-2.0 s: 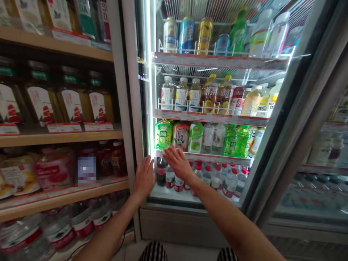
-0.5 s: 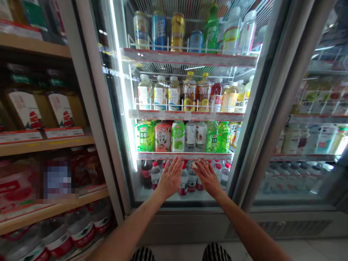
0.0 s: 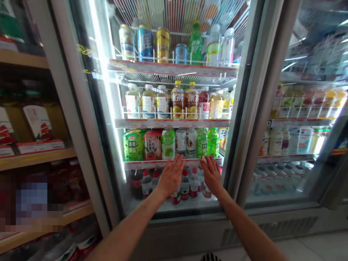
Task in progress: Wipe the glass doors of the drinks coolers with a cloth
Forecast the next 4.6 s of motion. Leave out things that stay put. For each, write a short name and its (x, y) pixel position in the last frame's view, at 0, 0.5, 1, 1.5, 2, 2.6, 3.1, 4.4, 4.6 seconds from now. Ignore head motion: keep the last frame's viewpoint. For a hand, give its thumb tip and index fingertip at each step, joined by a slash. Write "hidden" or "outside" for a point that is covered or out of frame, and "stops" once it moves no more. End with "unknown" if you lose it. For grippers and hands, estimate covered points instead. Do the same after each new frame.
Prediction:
small white cloth: (206, 161) (225, 143) (232, 123) (223, 109) (201, 112) (223, 102) hidden (166, 93) (208, 73)
left hand: (180, 173)/(186, 161) (183, 165)/(190, 153) (177, 149)/(182, 136) (158, 133)/(160, 120) (159, 134)/(159, 119) (158, 132)/(160, 118) (157, 108)/(155, 90) stops
right hand: (206, 169)/(201, 160) (221, 154)/(223, 144) (222, 136)/(227, 124) (213, 125)/(218, 111) (201, 124)/(198, 111) (215, 115)/(214, 102) unknown

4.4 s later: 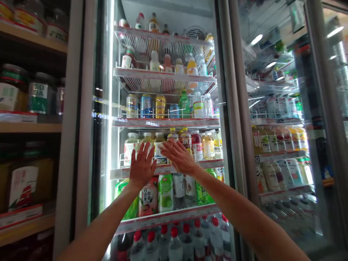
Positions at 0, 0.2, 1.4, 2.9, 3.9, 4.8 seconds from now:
small white cloth: (166, 147) (198, 129) hidden hidden hidden hidden
left hand: (156, 160)/(156, 147) (156, 160)/(156, 146) (181, 137)/(184, 128) (149, 141)/(153, 131) (166, 145)/(173, 136) (214, 141)/(218, 134)
right hand: (175, 152)/(167, 142) (198, 138)/(196, 125) (201, 137)/(201, 126) (195, 140)/(199, 129) (195, 141)/(198, 130) (236, 150)/(238, 136)

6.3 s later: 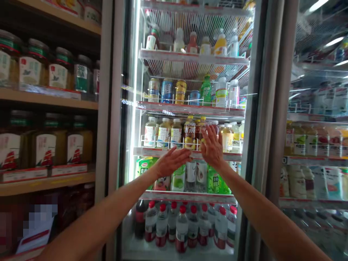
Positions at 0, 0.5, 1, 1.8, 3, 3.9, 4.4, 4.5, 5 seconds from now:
small white cloth: hidden hidden hidden hidden (219, 159) (234, 171) (244, 178) hidden hidden
left hand: (180, 158)/(189, 154) (165, 170)/(175, 168) (154, 168)/(163, 165) (155, 166)/(164, 162) (182, 169)/(190, 164) (187, 174)/(195, 170) (207, 183)/(218, 180) (214, 196)/(225, 195) (239, 205)/(249, 206)
right hand: (203, 143)/(202, 128) (193, 148)/(190, 136) (192, 149)/(189, 137) (193, 149)/(189, 138) (215, 171)/(215, 157) (219, 190)/(218, 175) (239, 188)/(240, 173) (245, 191)/(246, 176) (273, 202)/(276, 185)

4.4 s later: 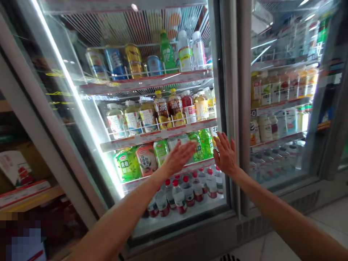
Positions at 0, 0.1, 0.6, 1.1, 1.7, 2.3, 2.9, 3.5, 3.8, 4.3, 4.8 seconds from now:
small white cloth: (217, 139) hidden hidden hidden hidden (139, 149) (113, 198) (129, 212) (149, 185) (161, 188) (172, 190)
left hand: (186, 155)/(195, 148) (195, 164)/(205, 159) (218, 163)/(226, 161) (206, 175)/(216, 173) (161, 160)/(169, 153) (132, 184)/(119, 173) (109, 219)/(107, 205) (113, 228)/(112, 213) (133, 217)/(131, 202) (150, 203)/(148, 188) (156, 202)/(154, 186)
right hand: (215, 149)/(214, 136) (220, 150)/(219, 137) (244, 151)/(245, 136) (236, 157)/(236, 143) (200, 164)/(194, 151) (140, 168)/(132, 157) (125, 205)/(112, 201) (139, 213)/(126, 213) (157, 194)/(144, 190) (170, 193)/(159, 189) (180, 195)/(169, 191)

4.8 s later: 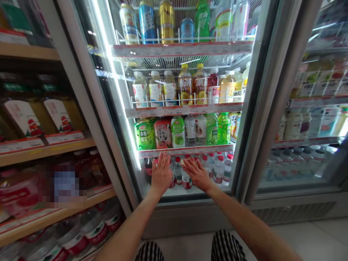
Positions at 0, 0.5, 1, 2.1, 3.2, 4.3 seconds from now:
small white cloth: (185, 163) (195, 160) (210, 156) (247, 128) (213, 121) (249, 88)
left hand: (170, 169)/(170, 156) (169, 169)/(171, 156) (171, 169)/(172, 155) (166, 164)/(164, 151) (158, 149)/(154, 135) (157, 136)/(153, 121)
right hand: (192, 169)/(182, 163) (201, 165)/(193, 157) (212, 163)/(208, 153) (234, 141)/(243, 130) (212, 132)/(211, 120) (231, 102)/(243, 85)

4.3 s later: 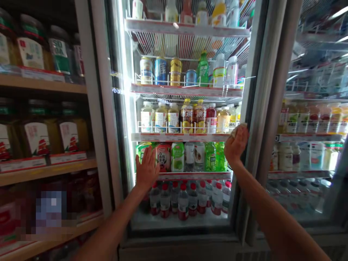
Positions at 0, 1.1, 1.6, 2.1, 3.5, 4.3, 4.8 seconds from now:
small white cloth: (240, 128) (139, 144) (115, 156) hidden (245, 95) (185, 97) (158, 82)
left hand: (158, 163)/(156, 149) (131, 166)/(138, 153) unknown
right hand: (226, 138)/(235, 126) (148, 150)/(136, 142) (126, 159)/(110, 155) (126, 167)/(113, 165) (229, 105)/(234, 93) (191, 108)/(184, 95) (162, 98)/(152, 83)

